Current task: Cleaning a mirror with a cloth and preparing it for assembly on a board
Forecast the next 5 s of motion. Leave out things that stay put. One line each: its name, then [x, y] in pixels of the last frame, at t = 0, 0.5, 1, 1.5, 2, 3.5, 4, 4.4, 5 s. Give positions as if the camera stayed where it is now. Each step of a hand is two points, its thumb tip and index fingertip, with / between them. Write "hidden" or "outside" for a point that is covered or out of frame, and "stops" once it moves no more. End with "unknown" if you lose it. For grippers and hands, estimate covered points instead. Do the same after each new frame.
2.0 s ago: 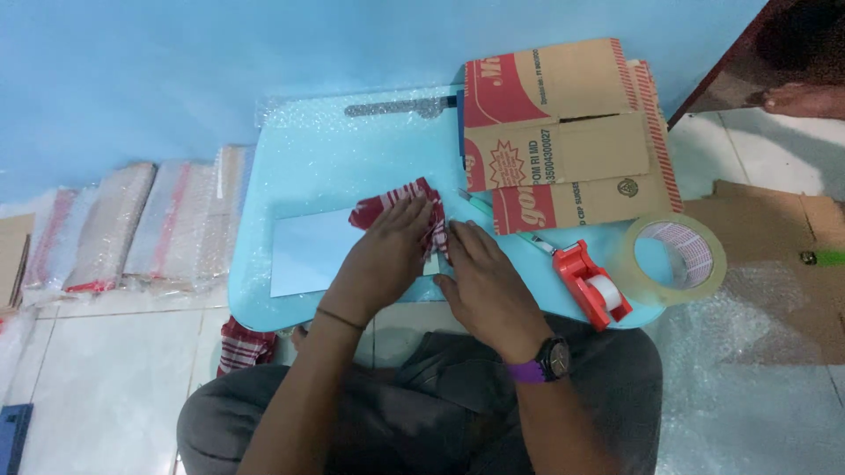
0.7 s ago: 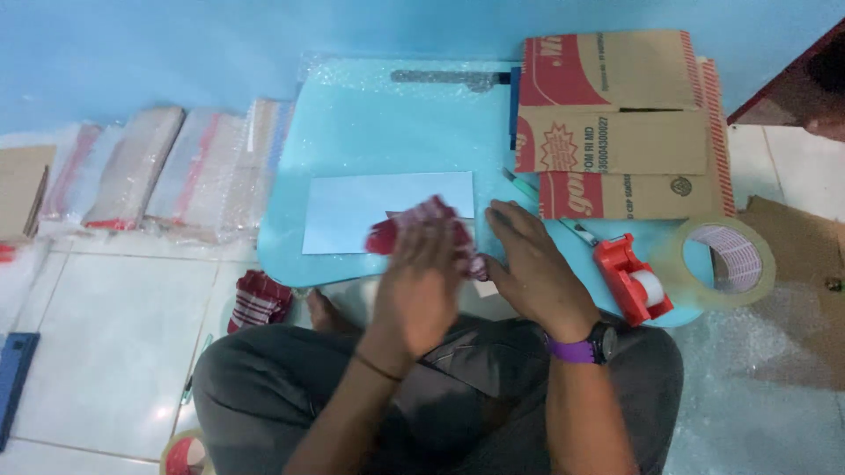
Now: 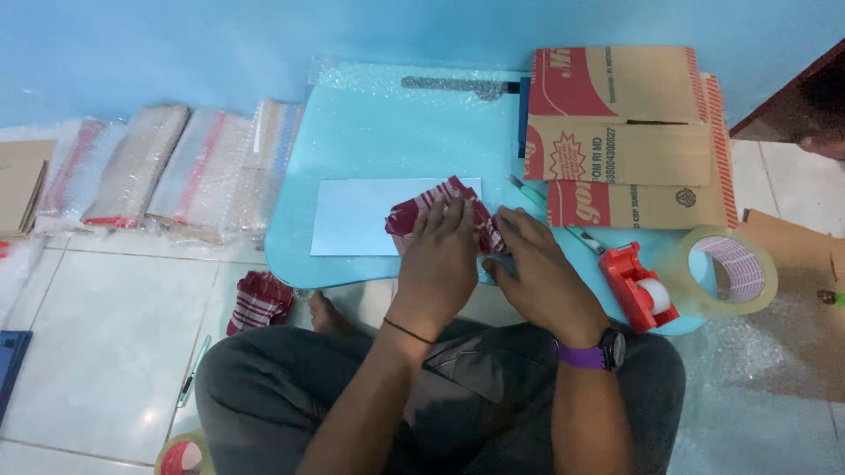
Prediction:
red and white checked cloth: [442, 215] [351, 201] [448, 197] [455, 195] [373, 236] [340, 219] [383, 214] [339, 210] [457, 230]
left hand: [475, 238]/[471, 205] [377, 219]/[365, 186] [470, 219]/[474, 192] [480, 220]/[484, 187] [390, 262]/[394, 231] [368, 251]/[374, 224] [401, 239]/[399, 207] [359, 225]/[354, 197] [482, 266]/[488, 229]

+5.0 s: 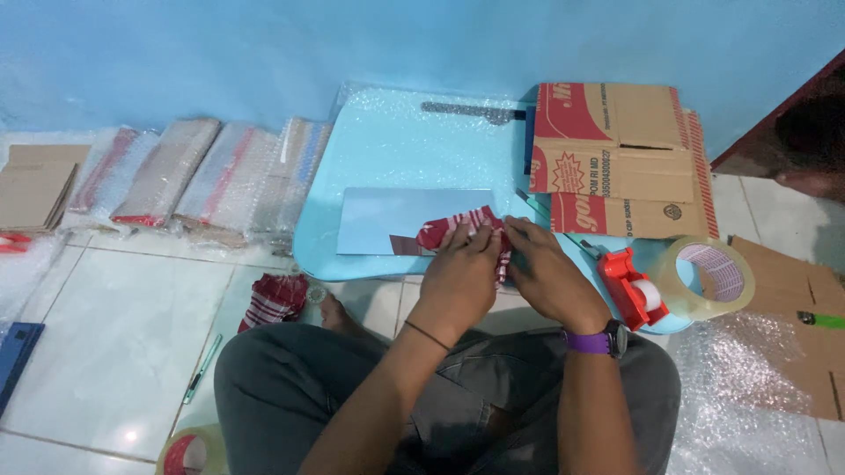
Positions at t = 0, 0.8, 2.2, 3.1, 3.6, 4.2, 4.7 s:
red and white checked cloth: [469, 235] [402, 222] [421, 214] [454, 236] [451, 247] [513, 233] [500, 236]
left hand: [491, 268]/[497, 236] [416, 241]/[417, 219] [434, 233]/[435, 206] [455, 264]/[468, 213] [339, 213]/[339, 178] [341, 212]/[347, 197] [340, 210]/[345, 192]
right hand: [508, 266]/[503, 228] [504, 264]/[504, 228] [503, 265]/[502, 228] [503, 279]/[495, 221] [466, 274]/[449, 258] [504, 193]/[509, 204] [488, 198]/[493, 205]

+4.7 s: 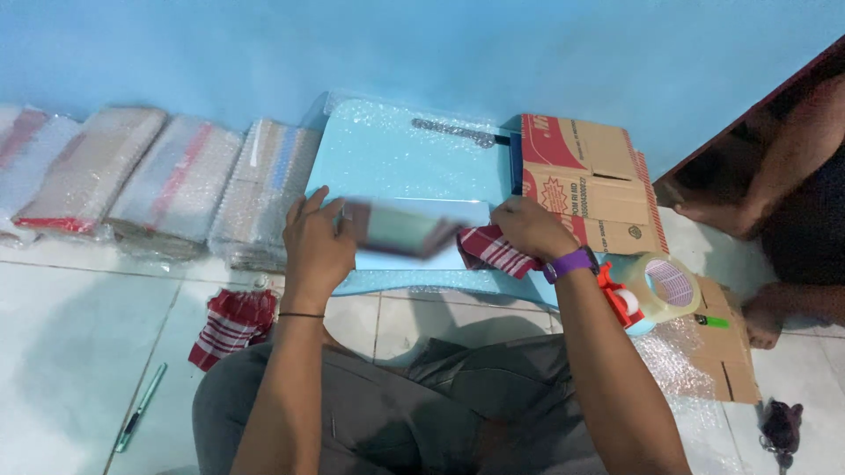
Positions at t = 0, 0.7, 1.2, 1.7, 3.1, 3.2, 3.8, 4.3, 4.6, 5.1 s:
red and white checked cloth: [496, 251] [522, 268] [530, 271] [553, 286] [535, 293] [535, 297] [515, 332] [506, 335] [504, 340] [541, 275]
rectangular mirror with blue back: [415, 234] [428, 223] [426, 224] [429, 218] [432, 202] [433, 206] [431, 213] [426, 224] [424, 232] [424, 239]
left hand: [340, 221]/[340, 202] [358, 222]/[348, 189] [340, 216]/[328, 192] [336, 208]/[325, 184] [354, 214]/[347, 172] [344, 218]/[345, 176] [329, 230]/[341, 221] [344, 236]/[346, 231] [347, 249]/[342, 239] [347, 272]/[330, 243]
right hand: [490, 214]/[487, 222] [520, 219]/[499, 211] [519, 231]/[505, 191] [533, 235]/[516, 185] [533, 249]/[524, 200] [535, 252]/[522, 206] [520, 286]/[522, 228] [509, 294]/[507, 254] [506, 294]/[506, 256] [518, 248]/[548, 213]

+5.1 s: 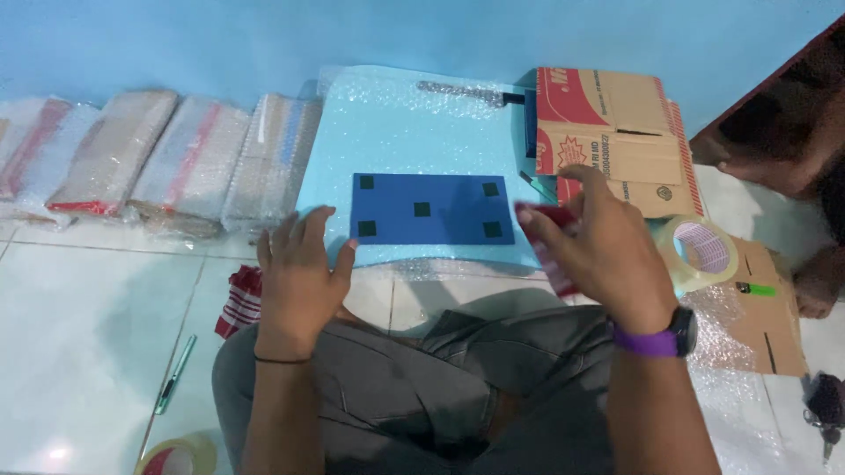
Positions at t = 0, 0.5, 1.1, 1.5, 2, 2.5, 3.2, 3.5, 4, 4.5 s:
red and white checked cloth: [552, 241] [396, 206] [391, 204] [406, 183] [393, 181] [391, 205] [460, 222] [473, 219] [495, 209] [510, 225]
left hand: [351, 243]/[333, 215] [365, 251]/[343, 193] [361, 250]/[341, 199] [361, 238]/[342, 201] [366, 239]/[343, 199] [357, 253]/[331, 198] [353, 249]/[336, 202] [354, 249]/[335, 203] [337, 241]/[327, 204] [363, 241]/[362, 219]
right hand: [525, 212]/[561, 174] [382, 227]/[372, 207] [356, 243]/[364, 208] [360, 209]/[379, 179] [350, 212]/[365, 180] [372, 229]/[351, 217] [435, 253]/[430, 244] [447, 242]/[439, 235] [499, 219]/[490, 216] [488, 249]/[485, 225]

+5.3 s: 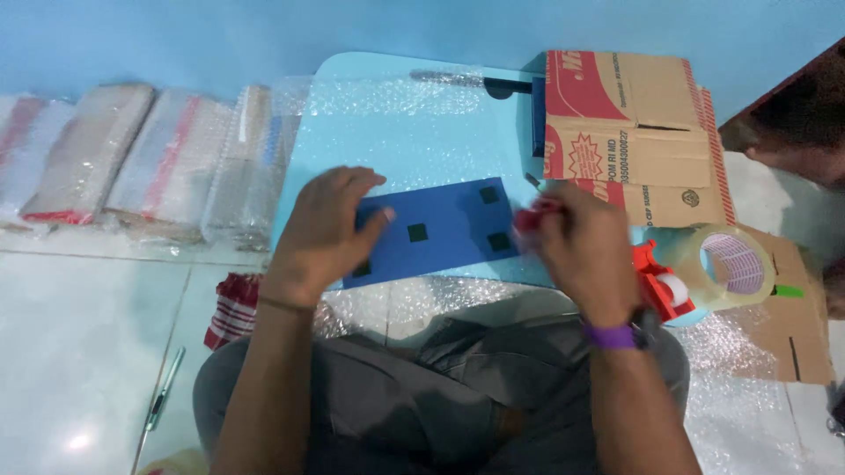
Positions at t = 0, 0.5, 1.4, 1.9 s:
red and white checked cloth: [535, 224] [551, 375] [472, 355] [460, 348]
rectangular mirror with blue back: [425, 232] [427, 230] [421, 213] [420, 218]
left hand: [385, 219]/[384, 180] [448, 271]/[448, 180] [434, 260]/[446, 149] [442, 256]/[449, 167]
right hand: [548, 214]/[535, 204] [548, 316]/[531, 318] [468, 286]/[445, 292] [464, 284]/[444, 297]

